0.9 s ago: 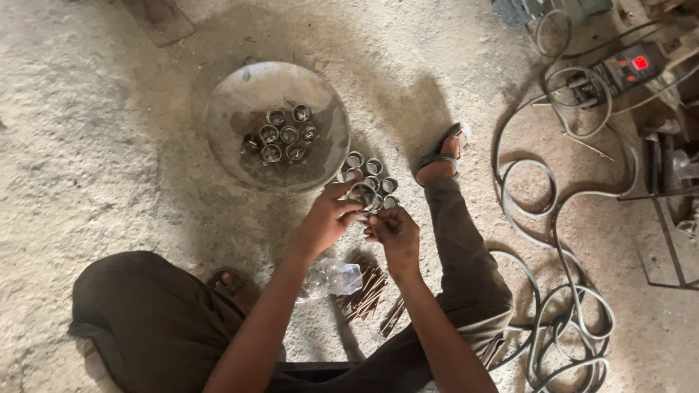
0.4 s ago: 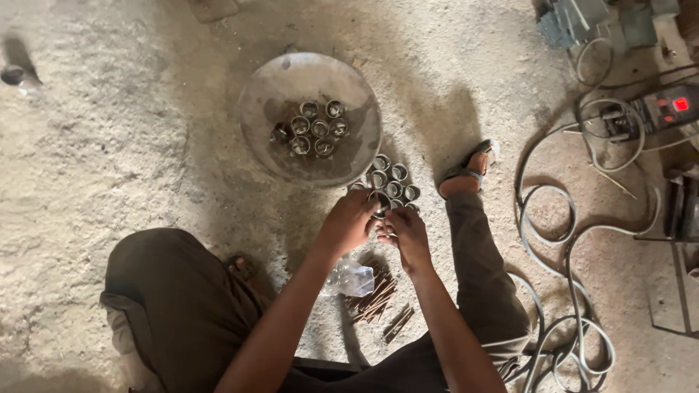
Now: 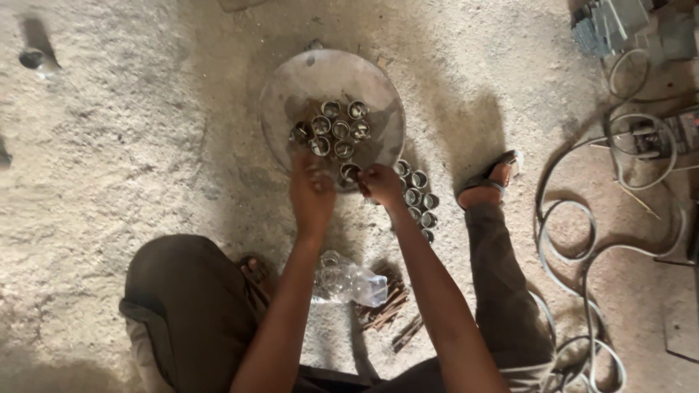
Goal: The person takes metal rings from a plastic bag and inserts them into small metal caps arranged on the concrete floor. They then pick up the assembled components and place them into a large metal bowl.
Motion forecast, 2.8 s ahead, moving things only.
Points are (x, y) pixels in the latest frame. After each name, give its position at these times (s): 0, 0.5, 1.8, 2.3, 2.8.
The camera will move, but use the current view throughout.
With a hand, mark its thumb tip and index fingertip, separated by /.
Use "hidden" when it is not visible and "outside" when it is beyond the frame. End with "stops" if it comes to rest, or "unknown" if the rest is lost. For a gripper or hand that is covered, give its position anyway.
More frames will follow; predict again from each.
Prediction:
small metal cap with pin: (349, 172) (333, 164) stops
small metal cap: hidden (401, 218) (389, 221) (377, 200) (384, 197)
left hand: (331, 176)/(318, 152) (313, 172)/(304, 150) (385, 232)/(385, 219) (377, 212)/(372, 205) (386, 216)/(376, 201)
right hand: (362, 175)/(363, 181) (353, 156)/(356, 151) (403, 226)/(400, 214) (378, 272)/(371, 266) (408, 252)/(413, 250)

